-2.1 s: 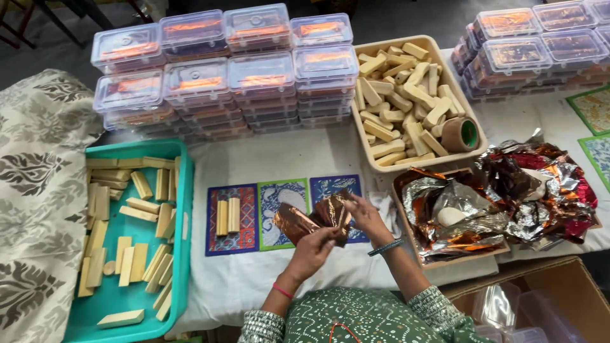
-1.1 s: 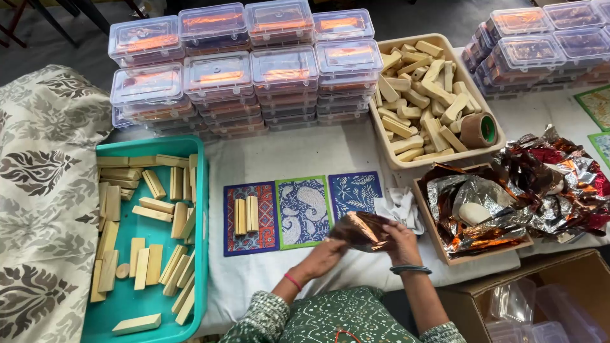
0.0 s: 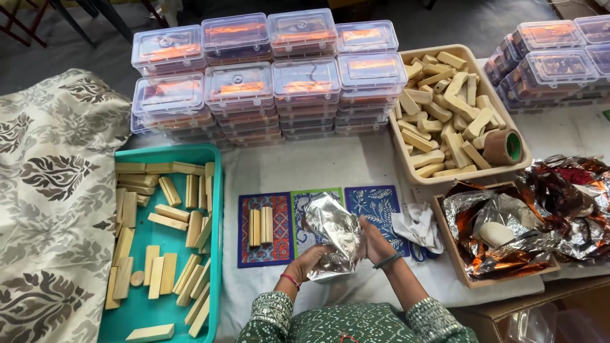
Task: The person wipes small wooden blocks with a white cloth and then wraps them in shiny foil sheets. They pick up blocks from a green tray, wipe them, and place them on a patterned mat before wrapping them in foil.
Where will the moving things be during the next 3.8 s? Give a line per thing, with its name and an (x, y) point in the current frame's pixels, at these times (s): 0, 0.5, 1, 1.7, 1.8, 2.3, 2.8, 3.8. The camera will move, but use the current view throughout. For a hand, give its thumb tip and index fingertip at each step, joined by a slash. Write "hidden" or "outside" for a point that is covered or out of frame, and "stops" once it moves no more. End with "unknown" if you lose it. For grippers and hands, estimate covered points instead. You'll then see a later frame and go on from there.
copper and silver foil sheet: (333, 235) (323, 229) (321, 225) (324, 235) stops
grooved wooden block: (267, 225) (267, 225) (267, 225) (267, 225) (267, 225) (267, 225) (267, 225) (328, 204)
left hand: (334, 247)/(341, 250) (304, 237)/(299, 238) (341, 236)/(331, 213) (350, 260)/(340, 218) (352, 263)/(340, 219) (353, 260)/(338, 217) (352, 246)/(346, 218) (351, 262)/(338, 220)
right hand: (363, 215)/(342, 221) (347, 228)/(349, 231) (345, 232)/(347, 233) (348, 204)/(350, 192) (352, 201)/(352, 192) (334, 217)/(345, 195) (293, 230)/(279, 219) (332, 210)/(331, 199)

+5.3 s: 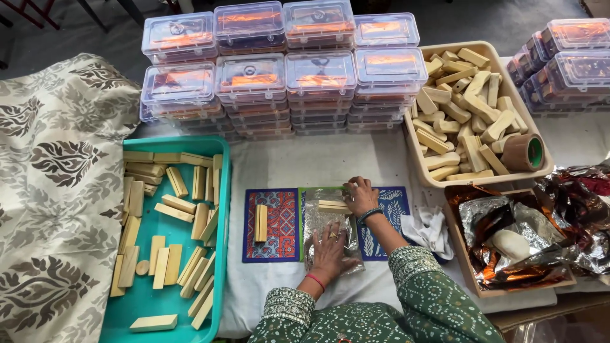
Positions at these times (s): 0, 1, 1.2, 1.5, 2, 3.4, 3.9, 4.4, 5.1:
copper and silver foil sheet: (333, 229) (334, 225) (333, 227) (333, 216) (338, 220) (333, 216) (343, 229) (340, 231) (337, 214)
left hand: (359, 263)/(346, 228) (356, 260)/(352, 229) (353, 261)/(351, 230) (338, 221)/(332, 224) (332, 207)/(335, 199) (335, 208)/(338, 199) (332, 206)/(336, 196) (325, 208)/(335, 190) (320, 208)/(325, 196)
right hand: (347, 200)/(344, 185) (350, 207)/(347, 201) (350, 213)/(348, 207) (349, 217)/(346, 211) (350, 220)/(348, 211) (340, 202)/(341, 186) (358, 233)/(365, 235) (351, 205)/(348, 195) (352, 205)/(348, 195)

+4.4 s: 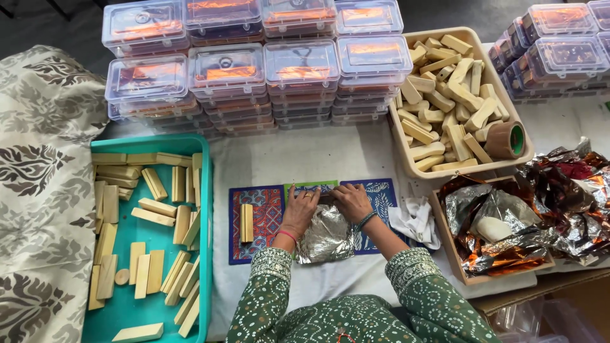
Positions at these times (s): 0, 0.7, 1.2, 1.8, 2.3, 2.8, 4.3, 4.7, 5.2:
copper and silver foil sheet: (324, 229) (320, 211) (314, 205) (312, 221) (313, 223) (315, 223) (314, 220) stops
left hand: (308, 206)/(317, 187) (303, 207)/(307, 194) (294, 208)/(297, 191) (326, 265)/(321, 245) (330, 252)/(336, 239) (327, 260)/(341, 247) (331, 249)/(334, 237) (335, 254)/(334, 233) (342, 268)/(331, 249)
right hand: (334, 202)/(331, 191) (335, 202)/(331, 192) (336, 205)/(329, 195) (330, 208)/(328, 198) (329, 208)/(323, 196) (328, 202)/(324, 191) (323, 204)/(327, 197) (325, 209)/(324, 199) (328, 219)/(325, 208)

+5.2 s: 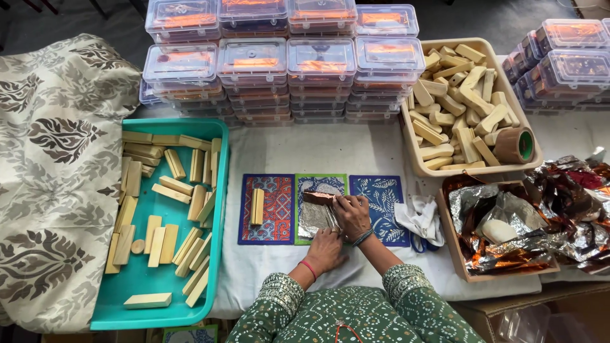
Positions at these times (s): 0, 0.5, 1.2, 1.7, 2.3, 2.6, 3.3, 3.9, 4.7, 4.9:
left hand: (347, 260)/(338, 240) (346, 260)/(343, 228) (345, 258)/(342, 228) (346, 261)/(341, 230) (347, 263)/(345, 230) (347, 263)/(346, 230) (347, 264)/(344, 232) (349, 263)/(347, 231) (339, 254)/(341, 229) (332, 255)/(332, 232)
right hand: (337, 209)/(335, 198) (335, 199)/(336, 194) (332, 209)/(333, 192) (335, 206)/(337, 193) (336, 210)/(338, 203) (337, 203)/(335, 189) (336, 218)/(331, 206) (334, 215)/(337, 202) (336, 218)/(329, 203) (338, 226)/(329, 210)

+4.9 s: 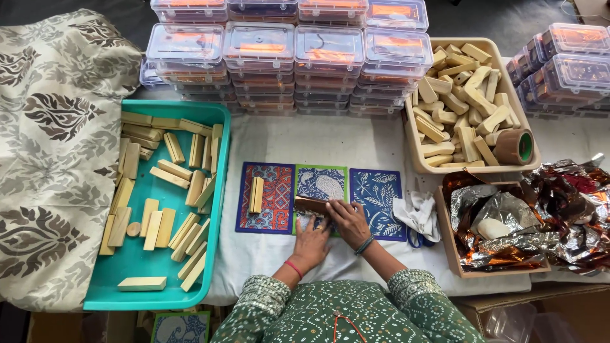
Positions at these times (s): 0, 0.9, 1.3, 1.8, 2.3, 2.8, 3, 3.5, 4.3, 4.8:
copper and silver foil sheet: (315, 205) (327, 213) (329, 214) (327, 220) (253, 226) (252, 195) (253, 192) (251, 191) (265, 199) (265, 199)
grooved wooden block: (255, 194) (255, 194) (255, 194) (255, 194) (256, 186) (299, 207) (320, 214) (357, 210) (360, 200) (360, 200)
left hand: (329, 247)/(330, 225) (312, 217)/(312, 204) (310, 215)/(314, 209) (318, 231)/(313, 220) (259, 237)/(258, 239) (261, 202)/(258, 206) (260, 204)/(254, 209) (258, 209)/(239, 203) (333, 236)/(327, 214) (330, 240)/(323, 219)
right hand: (337, 218)/(328, 202) (339, 215)/(340, 208) (342, 217)/(343, 207) (343, 220)/(344, 207) (272, 208)/(265, 207) (303, 214)/(305, 204) (323, 224)/(327, 212) (360, 218)/(364, 206) (450, 231)/(449, 224) (482, 216)/(485, 212)

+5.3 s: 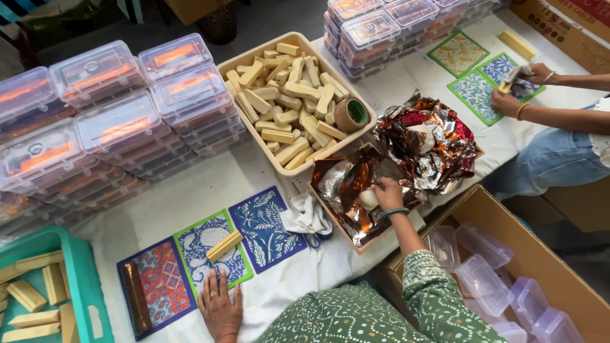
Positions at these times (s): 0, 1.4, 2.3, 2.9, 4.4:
crinkled silver foil sheet: (357, 189) (355, 189) (344, 184) (270, 199) (215, 282)
white oval stone: (369, 198) (371, 206) (360, 207) (361, 213) (362, 215)
left hand: (237, 285)/(222, 270) (253, 258)/(240, 246) (333, 201)/(330, 209) (248, 219)/(251, 210) (213, 281)/(214, 277)
right hand: (372, 184)/(378, 181) (372, 193)/(373, 191) (354, 212)/(362, 195) (357, 203)/(364, 197) (243, 261)/(243, 265)

